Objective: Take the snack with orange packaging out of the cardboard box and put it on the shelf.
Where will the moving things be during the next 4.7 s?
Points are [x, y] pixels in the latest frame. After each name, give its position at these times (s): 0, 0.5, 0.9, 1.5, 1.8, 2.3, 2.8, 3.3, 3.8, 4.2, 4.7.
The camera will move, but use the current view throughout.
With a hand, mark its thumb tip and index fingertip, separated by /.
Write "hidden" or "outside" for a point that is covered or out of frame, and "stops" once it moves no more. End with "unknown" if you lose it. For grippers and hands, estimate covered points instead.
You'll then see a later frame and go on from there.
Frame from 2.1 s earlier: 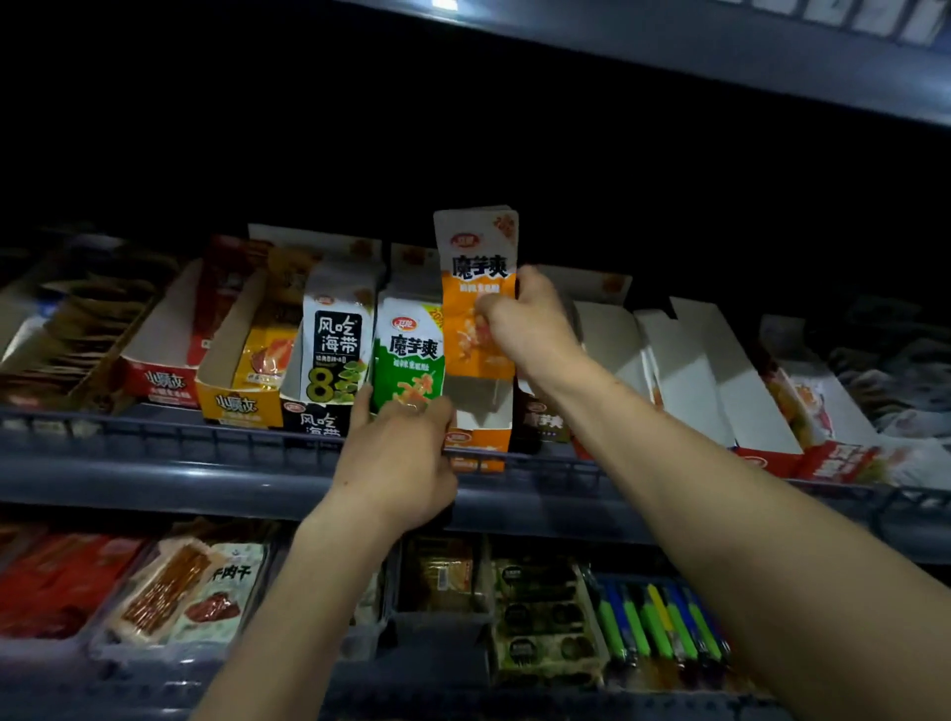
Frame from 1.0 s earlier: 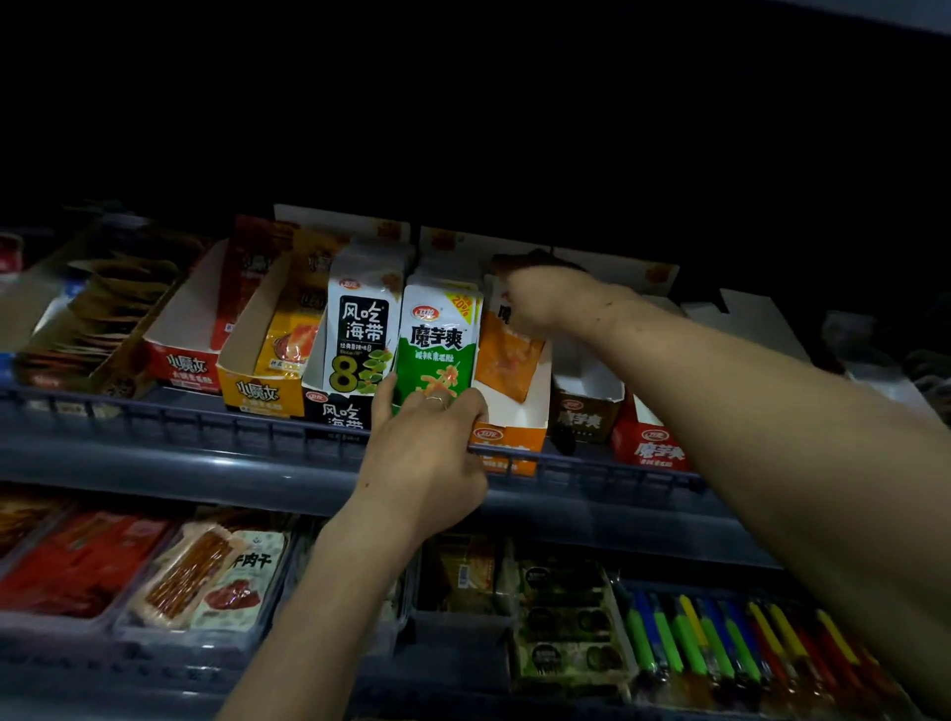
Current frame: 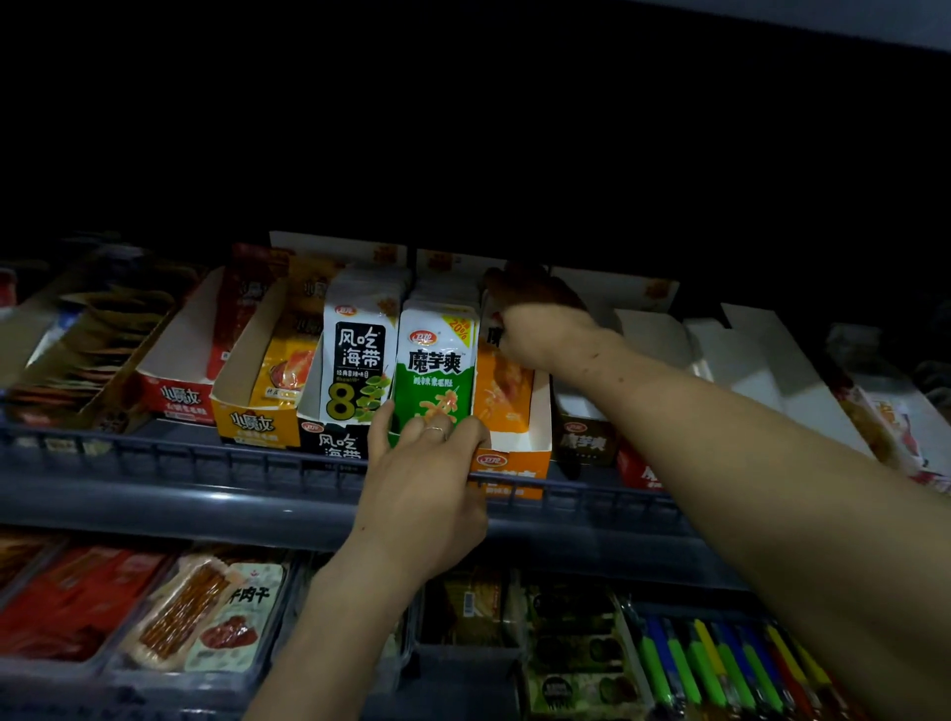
left hand: [473, 481]/[483, 441] [471, 490]/[478, 451] [475, 486]/[483, 442] outside/[531, 700] outside outside outside outside outside outside outside
right hand: [503, 335]/[486, 277] [520, 340]/[502, 273] [513, 332]/[499, 287] outside outside outside outside outside outside outside outside

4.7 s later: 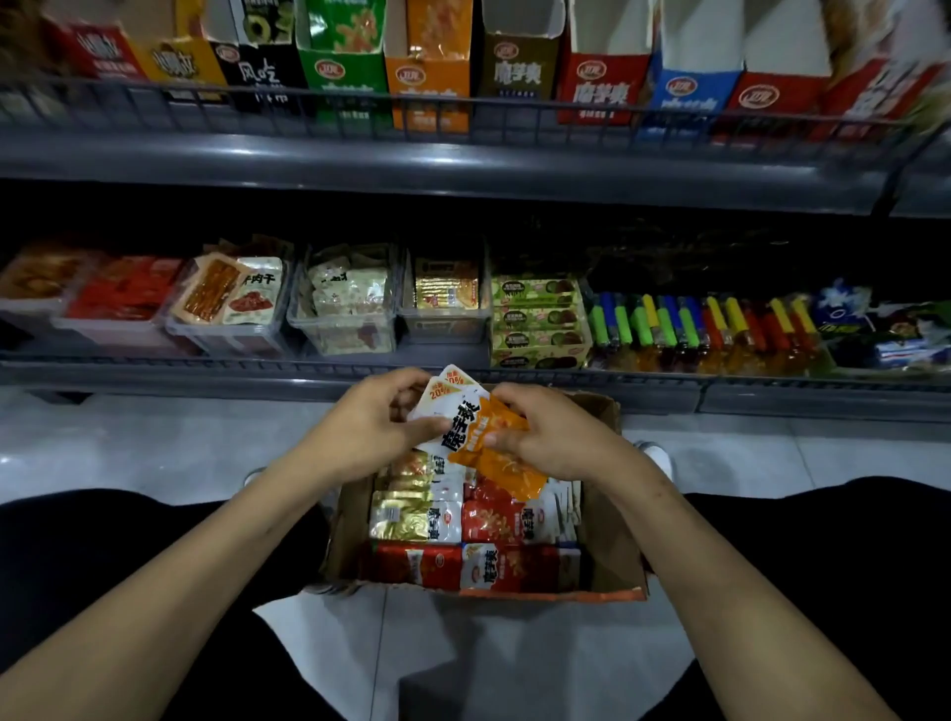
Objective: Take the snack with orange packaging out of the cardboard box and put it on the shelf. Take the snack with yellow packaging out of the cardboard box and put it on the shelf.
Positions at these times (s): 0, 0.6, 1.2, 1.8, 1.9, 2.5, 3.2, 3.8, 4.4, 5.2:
orange konjac snack packets: [478, 431] [481, 280] outside [450, 4] [447, 5] [452, 9] [446, 8] [437, 13] stops
left hand: [456, 418]/[450, 402] [452, 238]/[448, 249] [388, 139]/[406, 54] [384, 118]/[400, 46] [384, 113]/[399, 44] [399, 121]/[399, 59] [402, 112]/[401, 54] [417, 135]/[423, 125] [422, 450]/[437, 448] [417, 531]/[423, 485]
right hand: [479, 432]/[482, 420] [482, 287]/[476, 254] outside outside outside outside outside [453, 88]/[444, 82] [523, 458]/[510, 463] [523, 525]/[514, 518]

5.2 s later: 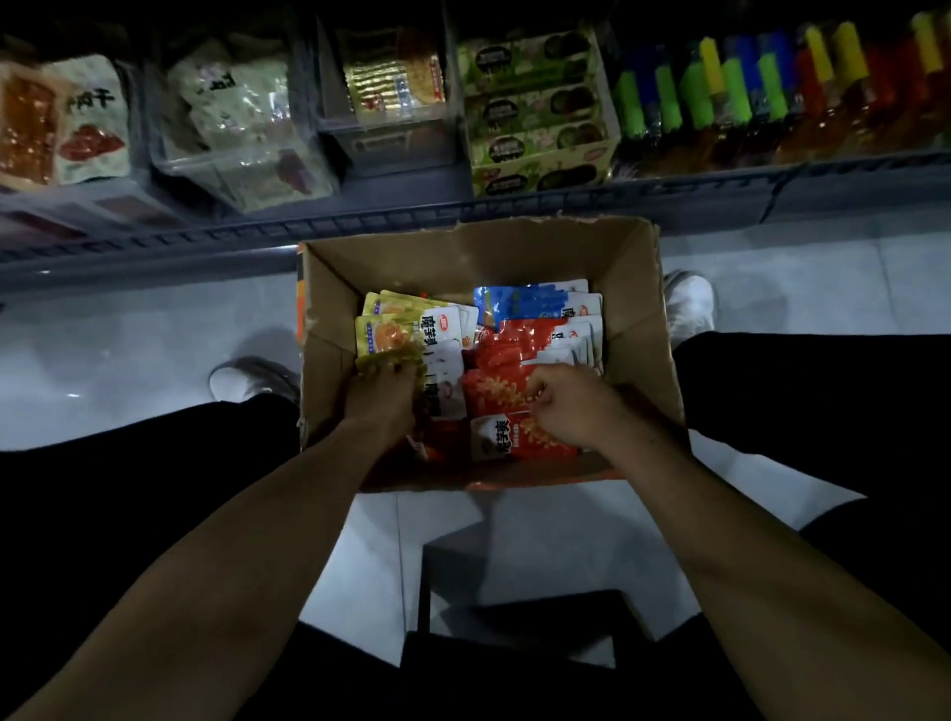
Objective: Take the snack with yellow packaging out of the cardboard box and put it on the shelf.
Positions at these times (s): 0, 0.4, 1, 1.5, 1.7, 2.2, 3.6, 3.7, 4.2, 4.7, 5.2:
yellow konjac snack packets: [418, 389] [418, 378] [426, 335] [447, 275] [450, 281] [446, 267] hidden hidden hidden outside outside
left hand: [413, 417]/[412, 364] [404, 379]/[404, 356] [406, 345]/[412, 330] [398, 277]/[410, 253] [429, 288]/[440, 252] [414, 275]/[415, 280] outside outside outside outside outside
right hand: [535, 403]/[524, 396] [534, 402]/[532, 401] [456, 338]/[455, 317] [473, 261]/[454, 230] [472, 269]/[454, 235] [451, 229]/[456, 188] unknown

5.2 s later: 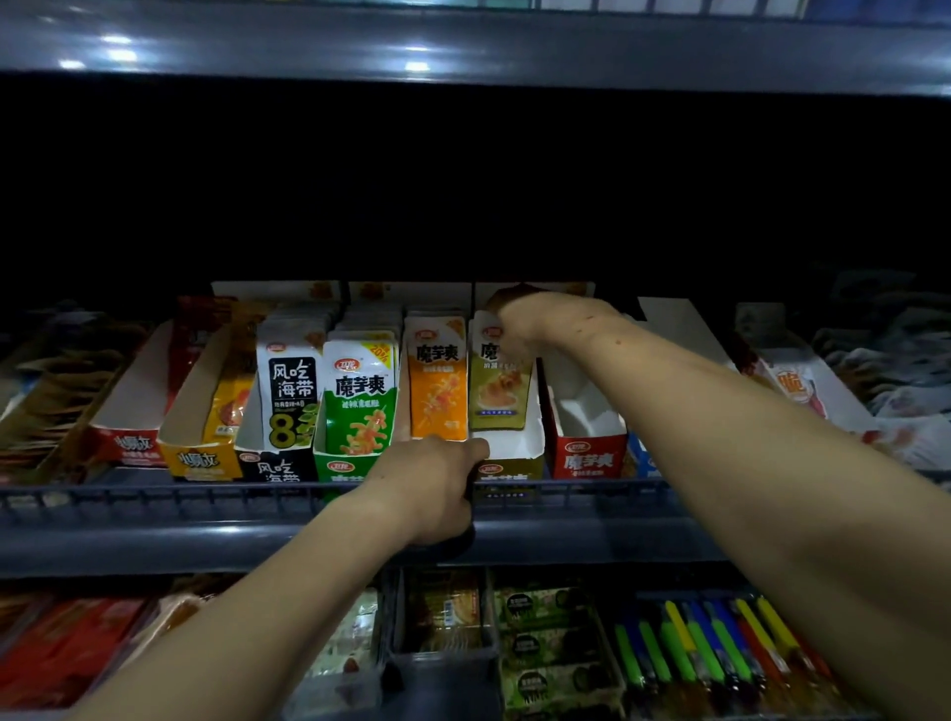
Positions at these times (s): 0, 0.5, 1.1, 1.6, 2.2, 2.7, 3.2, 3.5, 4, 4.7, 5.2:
left hand: [469, 492]/[483, 456] [469, 495]/[482, 458] [466, 497]/[487, 435] outside outside outside outside outside outside outside outside
right hand: [507, 342]/[508, 333] [517, 347]/[497, 293] [549, 435]/[530, 425] outside outside outside outside outside outside outside outside

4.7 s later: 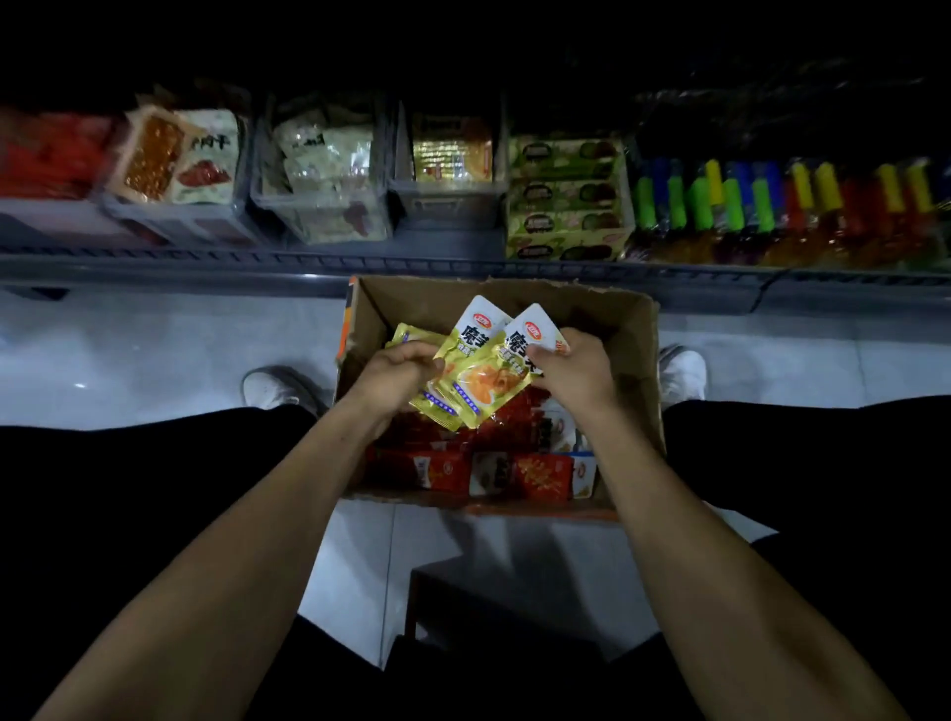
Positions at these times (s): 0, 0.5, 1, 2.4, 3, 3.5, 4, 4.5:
yellow konjac snack packets: [484, 364] [477, 322] [536, 57] outside outside outside stops
left hand: [441, 364]/[449, 357] [457, 343]/[456, 316] [503, 92]/[466, 87] outside outside outside [437, 243]/[453, 231] [422, 400]/[423, 395]
right hand: [522, 345]/[527, 351] [495, 292]/[523, 260] [546, 44]/outside outside outside outside [508, 205]/[507, 195] [499, 390]/[500, 388]

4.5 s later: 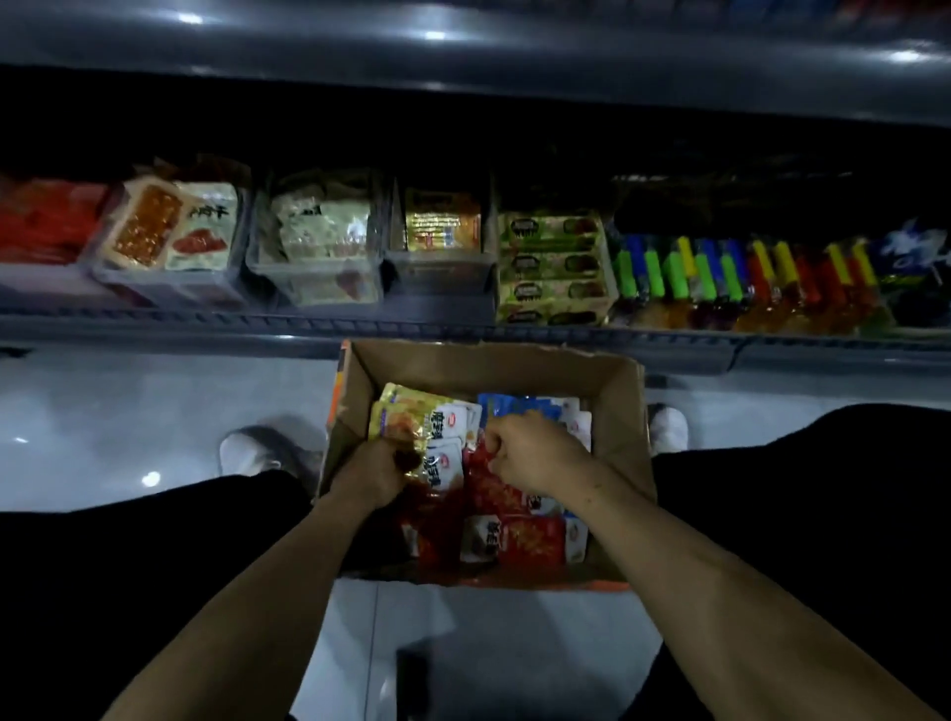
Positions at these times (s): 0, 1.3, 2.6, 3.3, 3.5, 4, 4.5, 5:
yellow konjac snack packets: [421, 462] [508, 457] [521, 351] outside outside outside outside outside
left hand: [413, 466]/[413, 460] [402, 460]/[406, 427] [512, 357]/[505, 349] [514, 3]/outside outside outside outside outside
right hand: [495, 457]/[496, 454] [542, 439]/[540, 443] [532, 344]/[548, 291] outside outside outside outside outside

